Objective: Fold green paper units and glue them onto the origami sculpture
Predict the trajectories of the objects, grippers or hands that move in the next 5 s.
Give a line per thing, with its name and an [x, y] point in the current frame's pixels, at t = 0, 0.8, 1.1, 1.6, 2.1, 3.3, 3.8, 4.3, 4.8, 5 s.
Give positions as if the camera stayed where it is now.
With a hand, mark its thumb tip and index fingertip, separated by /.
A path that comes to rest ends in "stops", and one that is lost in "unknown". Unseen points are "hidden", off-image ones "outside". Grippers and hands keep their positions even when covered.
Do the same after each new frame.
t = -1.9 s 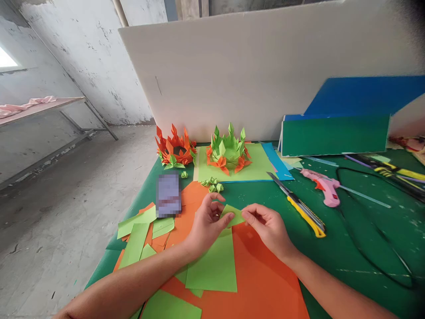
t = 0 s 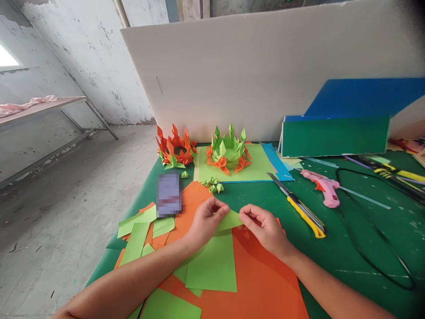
small folded green paper: [230, 221] [233, 216] [236, 215] [237, 214] [238, 215] [235, 220] [234, 221] [231, 219] stops
left hand: [231, 207]/[226, 213] [230, 206]/[226, 209] [235, 211]/[230, 209] [235, 212]/[234, 211] [239, 216]/[237, 213] [241, 222]/[239, 217] [242, 222]/[237, 216] [240, 221]/[236, 214] stops
right hand: [241, 215]/[241, 223] [243, 219]/[242, 215] [245, 215]/[244, 211] [246, 215]/[245, 210] [248, 214]/[245, 213] [243, 218]/[241, 219] [244, 220]/[237, 217] [242, 220]/[236, 217] [241, 222]/[234, 220] [240, 223]/[233, 219]

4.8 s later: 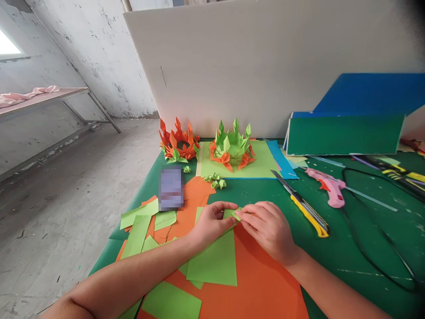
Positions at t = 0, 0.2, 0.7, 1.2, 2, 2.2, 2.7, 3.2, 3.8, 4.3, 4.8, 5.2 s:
left hand: [241, 218]/[237, 209] [240, 218]/[235, 209] [240, 216]/[234, 206] [240, 216]/[234, 201] [242, 219]/[233, 205] [240, 223]/[234, 208] [242, 214]/[235, 214] [230, 202]/[228, 203] [232, 204]/[231, 202] [231, 203]/[229, 201] [233, 206]/[230, 203] [235, 209]/[236, 205]
right hand: [243, 217]/[237, 215] [242, 218]/[235, 215] [244, 219]/[231, 213] [242, 214]/[243, 209] [242, 212]/[241, 218] [240, 213]/[237, 210] [241, 217]/[244, 194] [240, 221]/[240, 215] [244, 217]/[242, 212] [244, 217]/[241, 210] [244, 218]/[242, 218] [243, 219]/[241, 219]

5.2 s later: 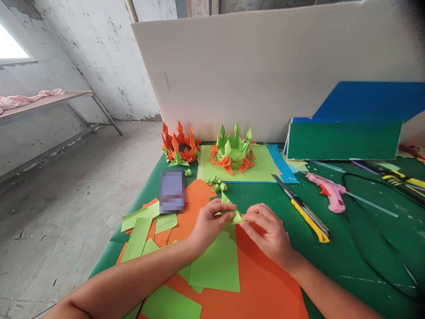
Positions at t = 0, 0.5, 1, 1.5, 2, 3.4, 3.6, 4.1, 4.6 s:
left hand: [237, 213]/[237, 209] [235, 218]/[238, 209] [238, 218]/[240, 213] [236, 215]/[241, 215] [237, 213]/[237, 208] [235, 227]/[241, 215] [237, 228]/[242, 216] [236, 227]/[242, 216] [240, 224]/[241, 212]

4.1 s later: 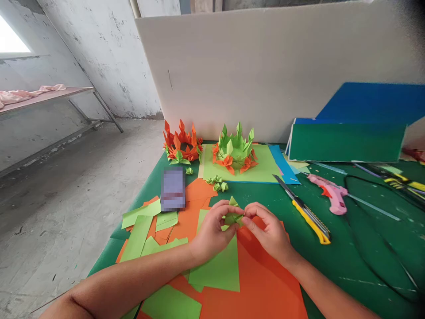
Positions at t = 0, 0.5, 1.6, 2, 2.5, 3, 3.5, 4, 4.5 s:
left hand: [237, 226]/[243, 215] [241, 224]/[242, 212] [241, 215]/[243, 211] [241, 215]/[242, 215] [243, 217]/[239, 215] [246, 219]/[242, 217] [242, 215]/[237, 214] [244, 218]/[237, 217] [246, 223]/[233, 206]
right hand: [244, 217]/[249, 223] [246, 217]/[247, 222] [243, 221]/[241, 223] [241, 221]/[245, 225] [244, 220]/[249, 227] [244, 220]/[251, 229] [241, 221]/[244, 223] [241, 221]/[256, 230] [245, 219]/[251, 231]

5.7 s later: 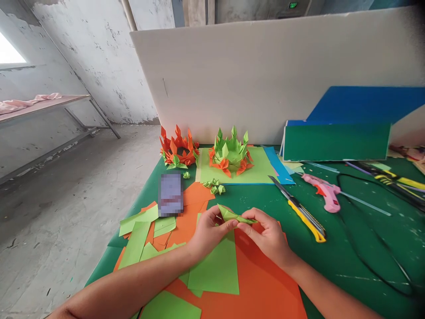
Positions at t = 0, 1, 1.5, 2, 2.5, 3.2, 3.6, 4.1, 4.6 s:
small folded green paper: [234, 216] [238, 216] [236, 218] [236, 228] [234, 228] [235, 224] [234, 225] [231, 224] [229, 222]
left hand: [239, 219]/[232, 221] [236, 217]/[234, 212] [240, 220]/[230, 208] [239, 218]/[239, 217] [237, 215]/[236, 217] [243, 224]/[238, 218] [244, 227]/[238, 219] unknown
right hand: [239, 223]/[242, 224] [248, 217]/[238, 208] [251, 221]/[242, 215] [249, 223]/[245, 221] [246, 222]/[243, 221] [244, 219]/[242, 219] [243, 221]/[241, 221] [244, 223]/[233, 217] [243, 224]/[229, 214]

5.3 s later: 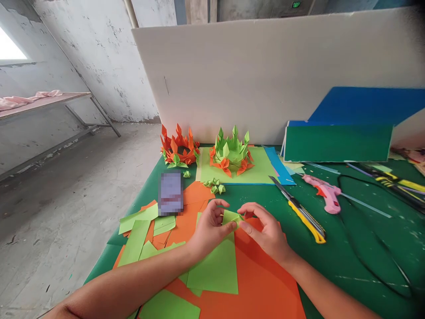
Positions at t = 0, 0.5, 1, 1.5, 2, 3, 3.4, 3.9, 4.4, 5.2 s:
left hand: [241, 221]/[229, 208] [243, 223]/[235, 219] [238, 217]/[230, 215] [240, 219]/[231, 213] [233, 212]/[225, 206] [228, 207]/[227, 208] [230, 208]/[230, 209] [234, 210]/[233, 210] [233, 211]/[233, 212] [239, 219]/[236, 214]
right hand: [242, 220]/[241, 214] [243, 219]/[245, 227] [242, 217]/[243, 220] [240, 219]/[240, 223] [236, 224]/[238, 217] [245, 219]/[244, 209] [244, 220]/[246, 218] [245, 222]/[244, 216] [245, 222]/[246, 218] [242, 223]/[242, 225]

